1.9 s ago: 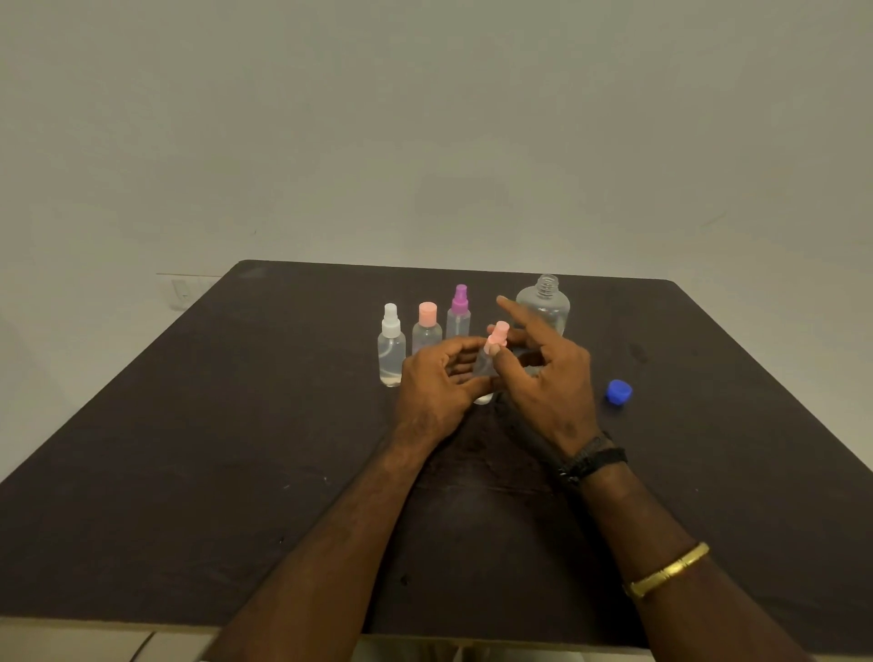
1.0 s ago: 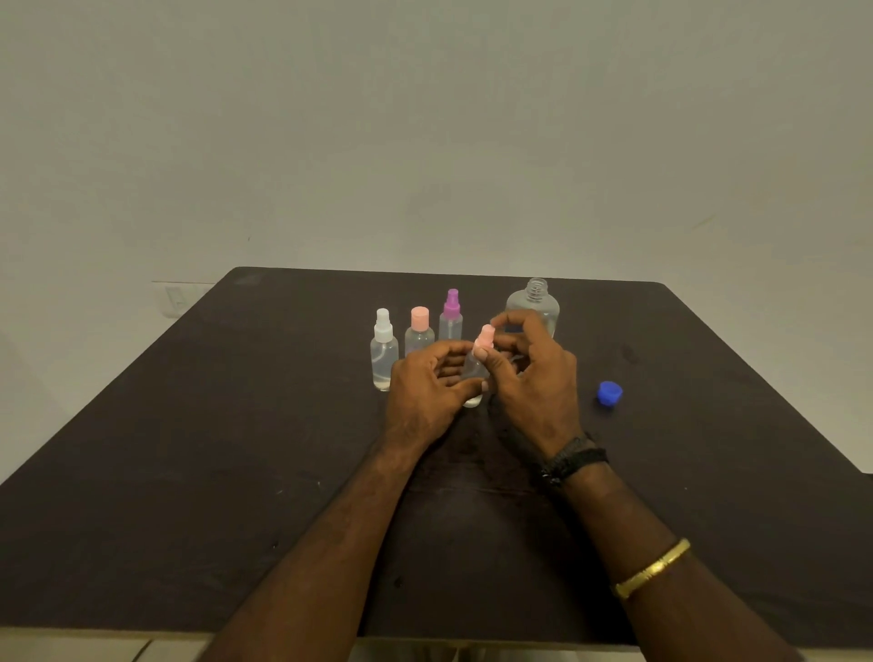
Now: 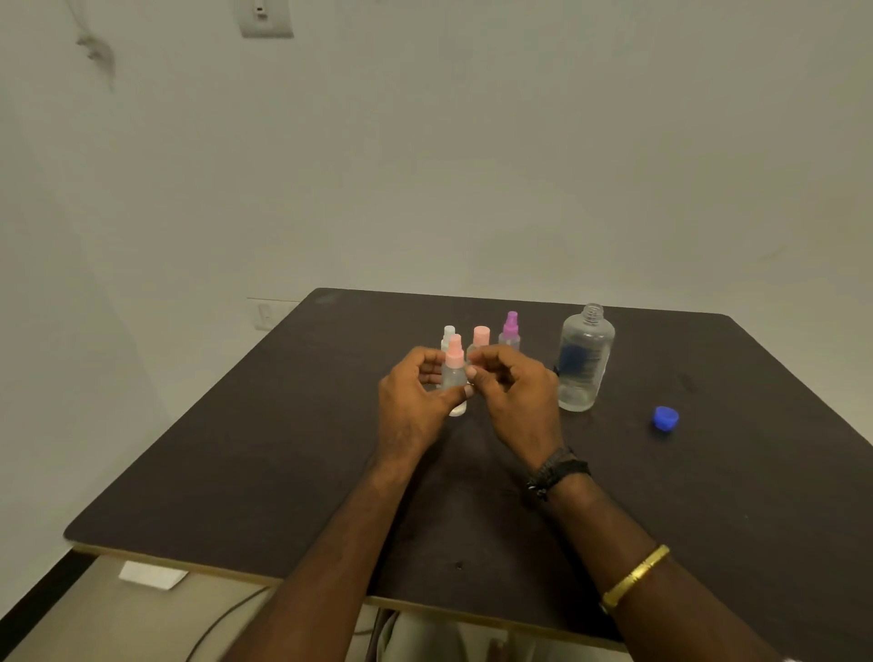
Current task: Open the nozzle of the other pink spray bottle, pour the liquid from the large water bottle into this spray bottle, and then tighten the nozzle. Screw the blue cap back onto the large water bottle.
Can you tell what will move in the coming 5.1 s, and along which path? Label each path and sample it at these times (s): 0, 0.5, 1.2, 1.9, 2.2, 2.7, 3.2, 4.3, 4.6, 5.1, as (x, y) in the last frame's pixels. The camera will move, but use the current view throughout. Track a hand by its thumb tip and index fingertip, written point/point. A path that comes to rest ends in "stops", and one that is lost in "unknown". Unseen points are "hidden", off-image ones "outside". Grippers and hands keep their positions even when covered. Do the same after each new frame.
pink-nozzle spray bottle: (454, 378) (427, 388) stops
blue bottle cap: (664, 418) (664, 418) (664, 418) (664, 418) (663, 416) (660, 412) (643, 372) (600, 305) stops
left hand: (474, 386)/(447, 360) (449, 390)/(419, 370) (455, 365)/(418, 333) (568, 376)/(560, 358) (605, 389)/(601, 377) (619, 402)/(609, 385) (591, 364)/(577, 349) (594, 340)/(577, 308) stops
right hand: (473, 367)/(472, 358) (455, 385)/(445, 368) (469, 384)/(466, 364) (570, 380)/(563, 367) (608, 389)/(608, 379) (662, 418)/(658, 391) (635, 379)/(636, 349) (592, 311)/(599, 298) (599, 316)/(600, 300) (580, 329)/(637, 286)

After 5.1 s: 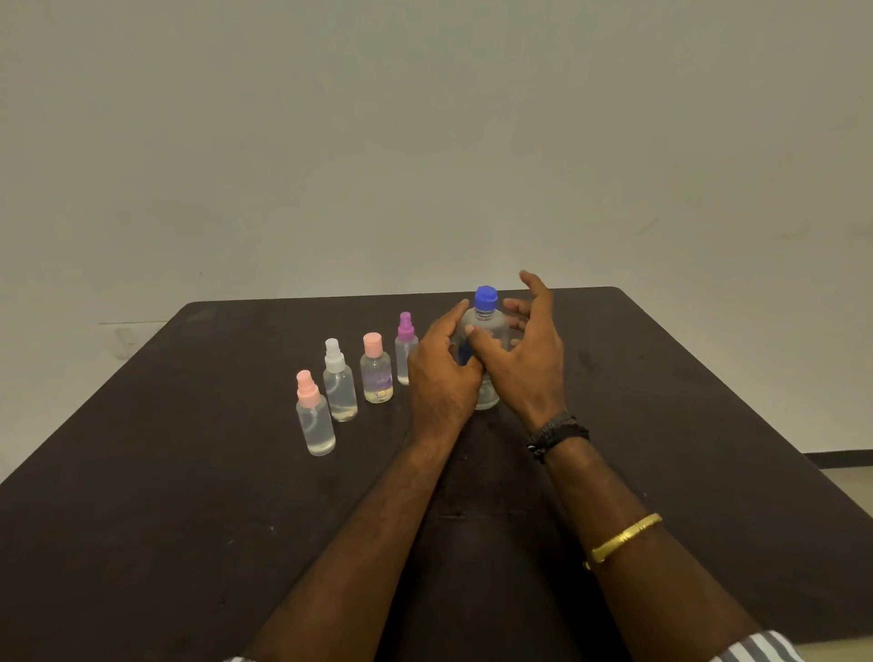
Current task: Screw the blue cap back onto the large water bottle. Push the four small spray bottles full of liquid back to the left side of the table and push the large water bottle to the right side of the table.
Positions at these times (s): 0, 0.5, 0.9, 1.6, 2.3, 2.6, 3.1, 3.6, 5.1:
pink-nozzle spray bottle: (314, 416) (314, 416) (314, 416) (314, 416) (314, 416) (314, 416) (319, 399) (315, 386) (308, 302)
white-nozzle spray bottle: (340, 382) (340, 382) (340, 382) (340, 382) (340, 382) (340, 382) (340, 382) (337, 373) (328, 294)
small pink-capped bottle with purple label: (377, 370) (377, 370) (377, 370) (377, 370) (377, 370) (377, 370) (377, 370) (377, 370) (350, 300)
purple-nozzle spray bottle: (406, 349) (406, 349) (406, 349) (406, 349) (406, 349) (406, 349) (409, 349) (404, 359) (375, 299)
large clear water bottle: (483, 351) (495, 347) (527, 348) stops
blue bottle cap: (486, 298) (500, 291) (534, 293) stops
left hand: (483, 340)/(463, 301) (500, 360)/(481, 323) (537, 363)/(517, 325) (492, 364)/(450, 322) (374, 362)/(357, 347) (357, 390)/(283, 348) (358, 403)/(324, 372) (354, 390)/(325, 368) (341, 307)/(323, 297)
right hand: (471, 326)/(523, 274) (491, 350)/(518, 318) (525, 351)/(553, 319) (522, 348)/(555, 330) (399, 357)/(410, 348) (386, 367)/(410, 340) (395, 365)/(423, 327) (397, 366)/(395, 351) (350, 309)/(365, 291)

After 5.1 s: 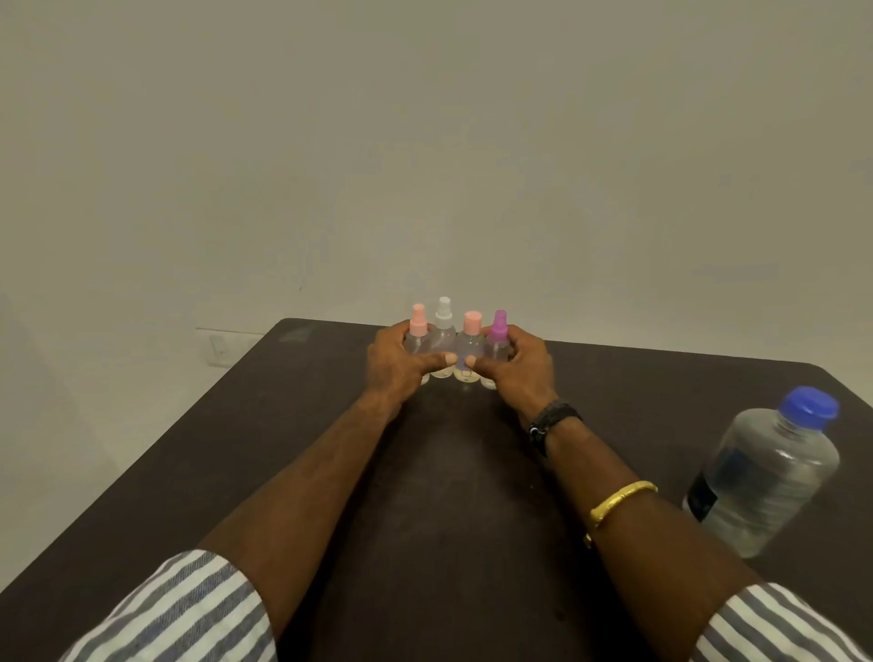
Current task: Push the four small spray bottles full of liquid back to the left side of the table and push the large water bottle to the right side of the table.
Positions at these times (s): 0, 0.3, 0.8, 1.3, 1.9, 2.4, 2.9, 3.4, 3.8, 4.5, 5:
pink-nozzle spray bottle: (419, 343) (426, 330) (425, 329) (427, 324) stops
white-nozzle spray bottle: (443, 337) (447, 324) stops
small pink-capped bottle with purple label: (469, 348) (470, 333) (471, 330) stops
purple-nozzle spray bottle: (496, 348) (495, 333) (495, 331) stops
large clear water bottle: (757, 478) (757, 478) (757, 478) (757, 478) (757, 478) (757, 478) (757, 478) (757, 478) (757, 478) (757, 478) (764, 452)
blue bottle cap: (808, 407) (808, 407) (808, 407) (808, 407) (808, 407) (808, 407) (808, 407) (808, 407) (808, 407) (808, 407) (824, 387)
left hand: (455, 353)/(433, 336) (458, 343)/(438, 326) (456, 342)/(436, 325) (449, 342)/(426, 329) (455, 339)/(423, 321) (474, 346)/(429, 326) (523, 396)/(475, 342) (589, 451)/(522, 373) (650, 497)/(576, 403) (706, 494)/(665, 441) (713, 482)/(700, 437)
right hand: (466, 358)/(484, 336) (467, 341)/(484, 323) (470, 340)/(494, 322) (474, 335)/(504, 327) (473, 334)/(510, 323) (497, 364)/(512, 318) (526, 405)/(537, 349) (590, 462)/(600, 390) (648, 501)/(664, 427) (719, 502)/(776, 461) (745, 489)/(787, 443)

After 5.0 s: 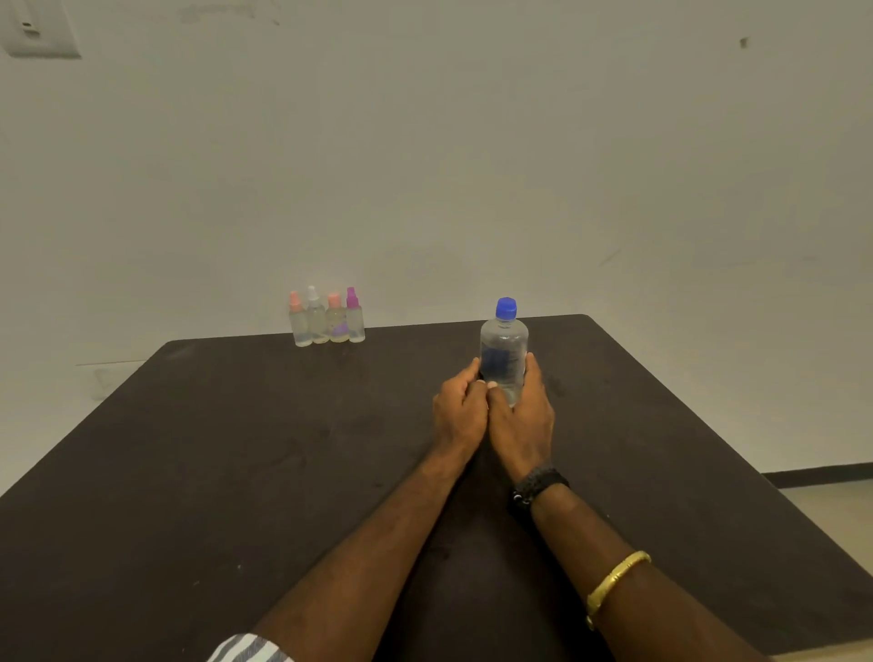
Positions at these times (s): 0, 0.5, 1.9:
large clear water bottle: (503, 358) (515, 308) (517, 293)
blue bottle cap: (506, 307) (521, 260) (520, 253)
left hand: (479, 383)/(479, 360) (495, 335)/(505, 312) (501, 323)/(491, 294)
right hand: (495, 382)/(517, 350) (510, 334)/(520, 306) (508, 331)/(515, 304)

